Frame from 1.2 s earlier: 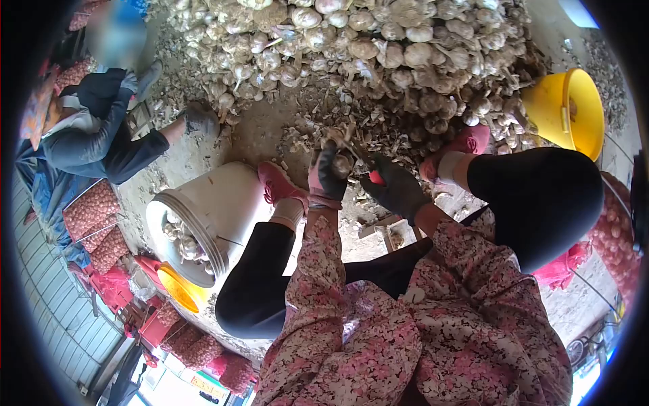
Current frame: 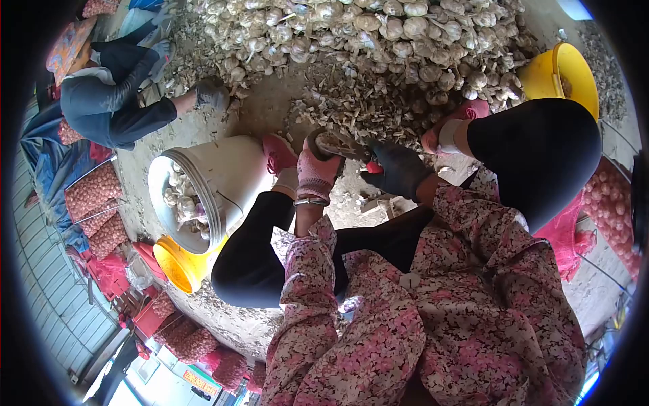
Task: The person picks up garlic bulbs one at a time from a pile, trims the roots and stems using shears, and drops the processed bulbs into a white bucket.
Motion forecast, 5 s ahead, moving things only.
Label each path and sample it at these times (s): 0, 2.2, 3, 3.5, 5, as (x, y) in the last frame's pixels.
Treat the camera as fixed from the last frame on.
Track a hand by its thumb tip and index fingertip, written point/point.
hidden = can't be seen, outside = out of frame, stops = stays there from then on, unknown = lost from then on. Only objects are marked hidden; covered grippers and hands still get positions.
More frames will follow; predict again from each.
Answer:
red-handled shears: (357, 154) (374, 121) (394, 148) (389, 157) (380, 124)
garlic bulb: (322, 145) (334, 108) (372, 145) (341, 135) (352, 126)
left hand: (338, 151)/(323, 132) (345, 118)/(327, 94) (379, 163)/(365, 132) (331, 139)/(338, 127) (331, 98)/(352, 94)
right hand: (369, 173)/(373, 149) (383, 134)/(393, 99) (395, 148)/(398, 141) (387, 171)/(393, 151) (382, 136)/(389, 117)

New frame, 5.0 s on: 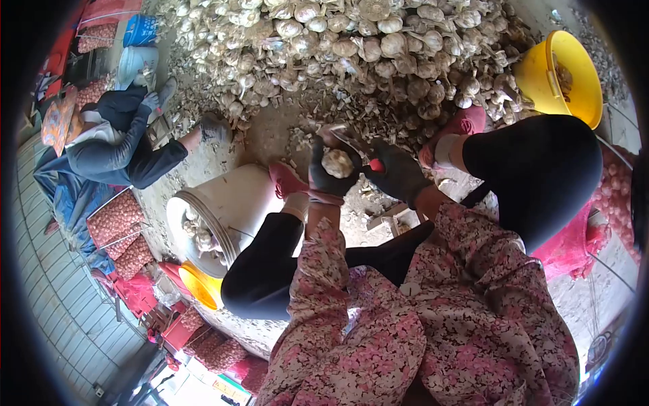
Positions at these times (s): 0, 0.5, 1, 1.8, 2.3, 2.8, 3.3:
red-handled shears: (365, 156) (365, 180) (371, 170) (367, 181) (390, 179) (372, 173) (384, 155)
garlic bulb: (338, 162) (335, 197) (346, 189) (337, 173) (335, 175) hidden hidden
left hand: (315, 138)/(335, 131) (312, 172)/(328, 166) (328, 163)/(344, 161) (351, 180)/(331, 162) (342, 186)/(327, 167) (182, 216)/(154, 216) (292, 88)/(284, 70)
right hand: (368, 169)/(374, 147) (371, 193)/(375, 170) (375, 181)/(380, 160) (381, 196)/(382, 165) (392, 184)/(399, 175) (366, 183)/(373, 172) (372, 162)/(383, 158)

